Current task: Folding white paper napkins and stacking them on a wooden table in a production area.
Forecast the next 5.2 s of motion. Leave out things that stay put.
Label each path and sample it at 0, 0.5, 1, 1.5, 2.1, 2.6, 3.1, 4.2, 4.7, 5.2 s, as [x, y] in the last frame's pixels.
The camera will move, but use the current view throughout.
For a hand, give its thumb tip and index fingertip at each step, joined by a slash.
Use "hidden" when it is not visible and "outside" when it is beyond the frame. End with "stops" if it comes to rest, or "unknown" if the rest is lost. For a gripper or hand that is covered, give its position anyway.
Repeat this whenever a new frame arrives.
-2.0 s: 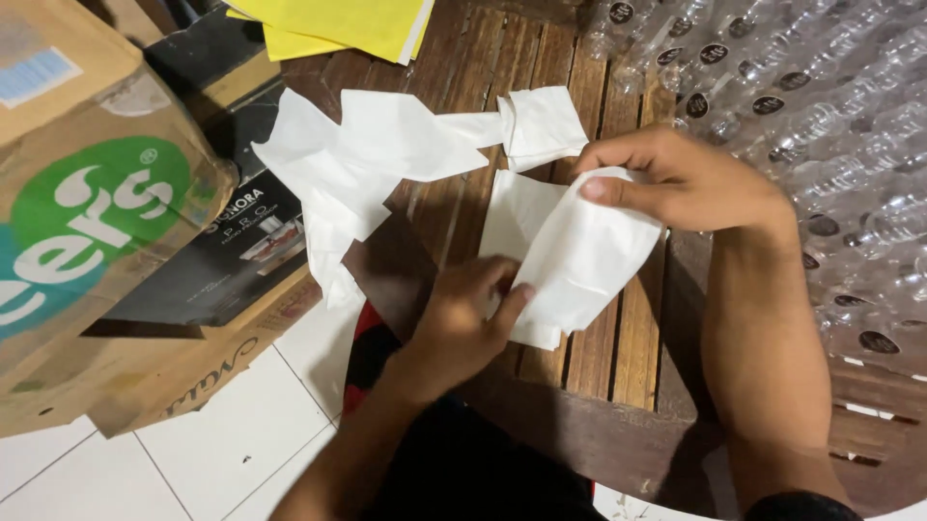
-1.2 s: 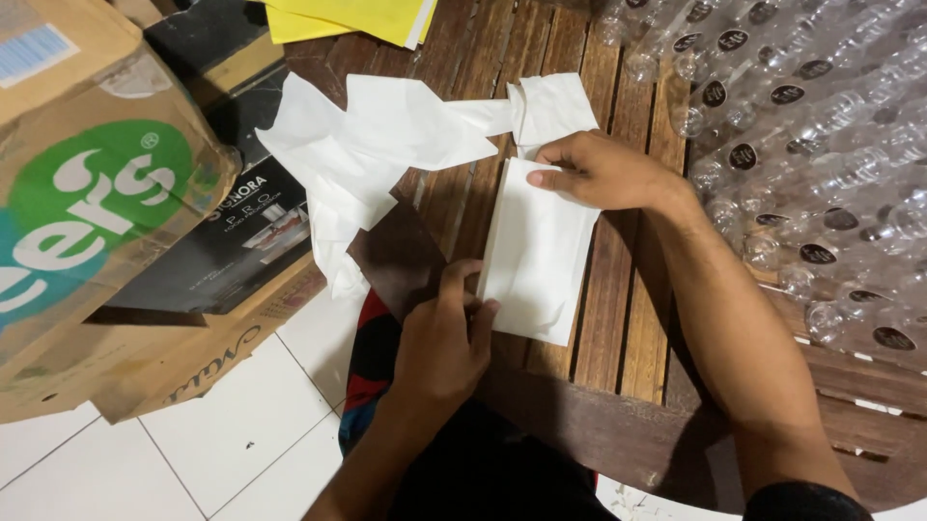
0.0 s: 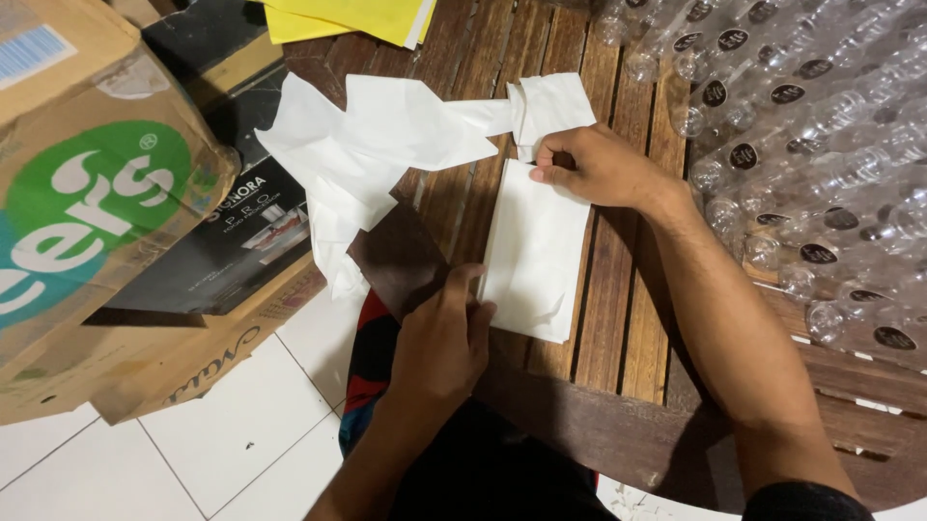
white paper napkin: [319, 145] [319, 145] [319, 145] [319, 145] [319, 145] [361, 137] [528, 190] [548, 132] [556, 258] [590, 222]
left hand: [486, 306]/[482, 270] [485, 305]/[469, 266] [562, 314]/[532, 232] [566, 384]/[535, 299] [294, 219]/[278, 211] [316, 153]/[258, 66] [478, 172]/[497, 145] [454, 146]/[550, 181] [533, 219]/[557, 206] [517, 285]/[521, 302]
right hand: [538, 177]/[546, 180] [539, 171]/[547, 172] [486, 186]/[474, 155] [493, 171]/[491, 133] [364, 207]/[373, 200] [423, 151]/[418, 148] [567, 149]/[558, 144] [620, 181]/[561, 176] [567, 178]/[548, 169] [618, 137]/[613, 146]

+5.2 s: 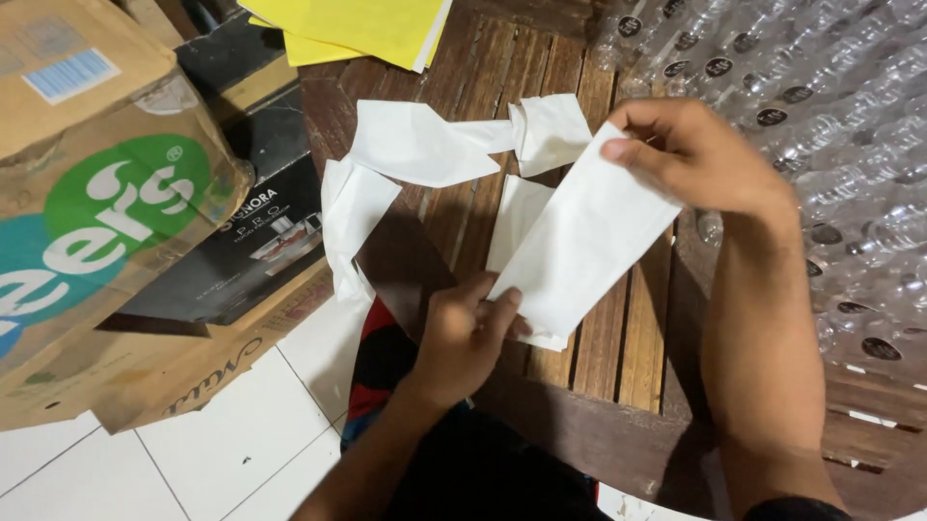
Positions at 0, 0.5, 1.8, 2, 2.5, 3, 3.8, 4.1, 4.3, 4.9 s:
white paper napkin: [587, 234] [572, 260] [534, 263] [534, 263] [533, 261] [533, 276] stops
white paper napkin: [355, 217] [355, 217] [355, 217] [355, 217] [355, 217] [355, 217] [355, 217] [355, 217] [330, 196] [386, 145]
white paper napkin with pointed corner: [419, 145] [419, 145] [419, 145] [419, 145] [419, 145] [419, 145] [419, 145] [419, 145] [419, 122] [479, 78]
left hand: [517, 293]/[521, 311] [495, 310]/[490, 300] [485, 323]/[467, 344] [480, 321]/[463, 343] [482, 319]/[464, 342] [487, 311]/[465, 307] [483, 348]/[464, 298] [347, 223]/[284, 176] [328, 185]/[320, 183] [401, 135]/[382, 138]
right hand: [613, 156]/[608, 165] [556, 188]/[573, 203] [525, 191]/[530, 194] [523, 192]/[528, 193] [523, 192]/[525, 190] [537, 172]/[534, 175] [522, 189]/[508, 191] [481, 153]/[480, 141] [479, 128]/[480, 131] [544, 78]/[556, 58]

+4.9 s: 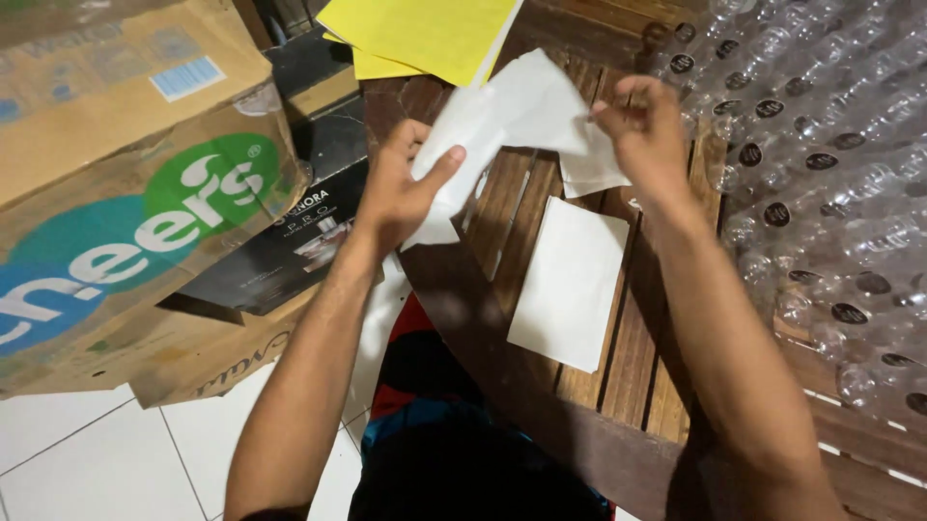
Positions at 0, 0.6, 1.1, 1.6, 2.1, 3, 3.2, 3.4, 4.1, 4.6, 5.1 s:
white paper napkin: [453, 159] [504, 187] [565, 231] [595, 189] [558, 243] [503, 210] [509, 210] [498, 205] [508, 202] [521, 209] [528, 209]
white paper napkin with pointed corner: [539, 104] [502, 106] stops
left hand: [460, 151]/[440, 152] [463, 148]/[472, 179] [467, 151]/[461, 131] [545, 286]/[479, 182] [483, 249]/[481, 238] [383, 178]/[444, 174] [465, 221]/[445, 173] [454, 214]/[429, 163] [432, 194]/[410, 161] [431, 183]/[437, 185] [417, 171]/[432, 166]
right hand: [598, 108]/[611, 90] [554, 181]/[546, 162] [598, 180]/[582, 177] [658, 149]/[626, 159] [656, 172]/[638, 156] [593, 190]/[613, 153] [583, 213]/[607, 148] [597, 191]/[605, 160] [595, 192]/[610, 162] [620, 179]/[616, 171] [637, 179]/[641, 156]

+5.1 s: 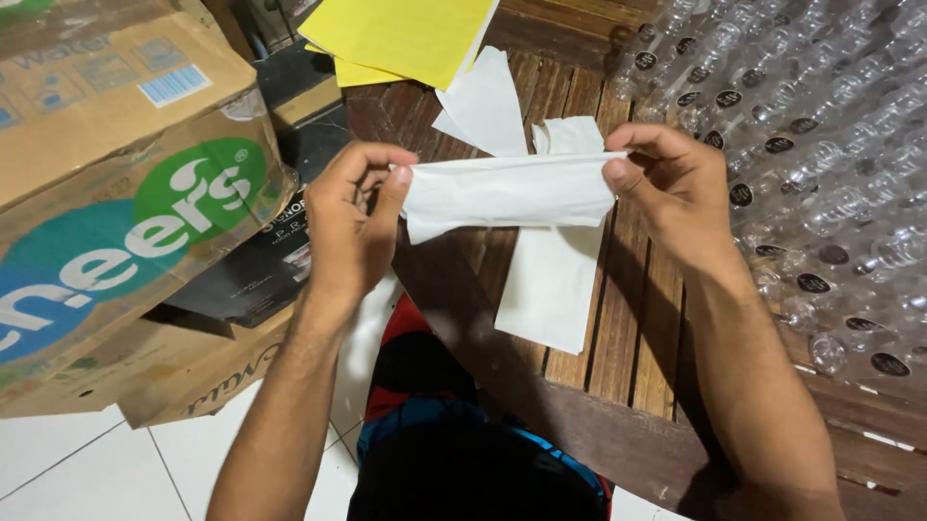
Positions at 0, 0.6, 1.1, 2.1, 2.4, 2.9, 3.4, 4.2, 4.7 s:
white paper napkin: [507, 194] [504, 215] [430, 226] [424, 226] [422, 227] [426, 229] [428, 232] [437, 233] [437, 234]
left hand: [400, 162]/[414, 157] [440, 189]/[425, 151] [374, 203]/[371, 181] [394, 254]/[399, 244] [389, 239]/[394, 262] [393, 248]/[388, 259] [399, 266]/[389, 253] [429, 229]/[440, 204] [433, 254]/[394, 194]
right hand: [608, 163]/[611, 142] [582, 173]/[599, 138] [478, 207]/[469, 200] [472, 246]/[475, 246] [473, 245]/[475, 246] [476, 247]/[480, 246] [474, 268]/[480, 265] [455, 233]/[458, 233] [472, 239]/[478, 224]

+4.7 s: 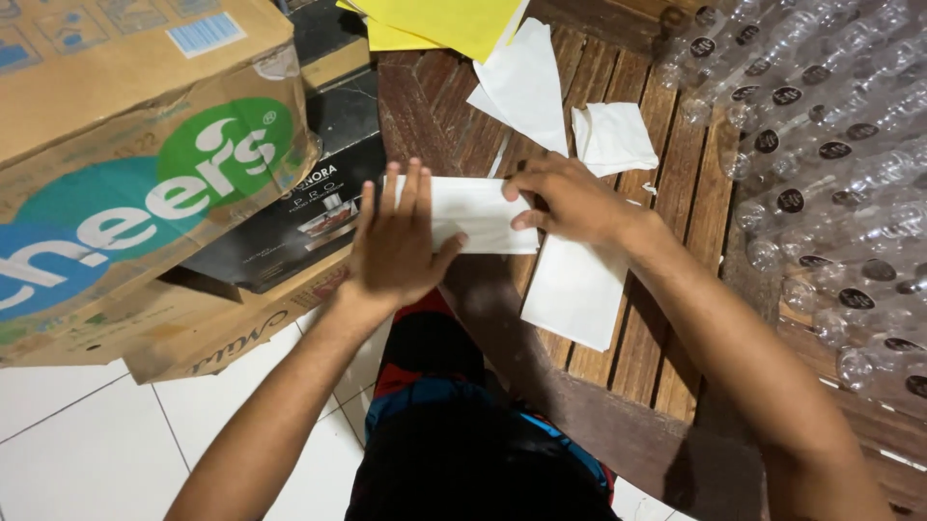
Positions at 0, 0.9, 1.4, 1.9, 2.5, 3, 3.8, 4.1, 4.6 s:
white paper napkin: [466, 216] [454, 216] [539, 152] [598, 169] [663, 230] [595, 270] [591, 263] stops
left hand: [460, 236]/[424, 170] [401, 200]/[389, 193] [451, 145]/[440, 138] [505, 217]/[489, 209] [591, 281]/[588, 273] [551, 314]/[549, 292] [547, 304]/[539, 281] [550, 301]/[540, 280] [540, 306]/[535, 284]
right hand: [503, 224]/[510, 209] [507, 198]/[509, 189] [613, 128]/[616, 110] [690, 122]/[699, 101] [717, 166]/[718, 157] [587, 202]/[576, 181] [575, 189]/[571, 170] [574, 188]/[571, 172] [580, 183]/[575, 171]

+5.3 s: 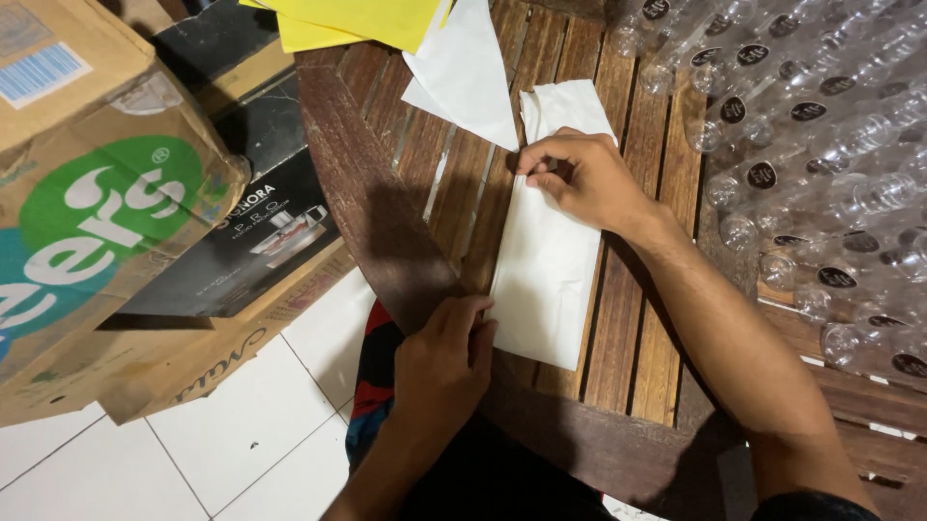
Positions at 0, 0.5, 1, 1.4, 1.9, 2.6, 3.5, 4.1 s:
left hand: [489, 325]/[488, 304] [487, 322]/[487, 302] [494, 323]/[484, 302] [499, 325]/[483, 292] [497, 320]/[485, 301] [500, 318]/[484, 305] [541, 321]/[522, 254] [562, 323]/[526, 255]
right hand: [529, 182]/[517, 169] [526, 181]/[513, 171] [527, 177]/[512, 176] [527, 175]/[513, 169] [533, 175]/[511, 167] [530, 173]/[513, 169] [512, 212]/[511, 213] [512, 196]/[501, 193]

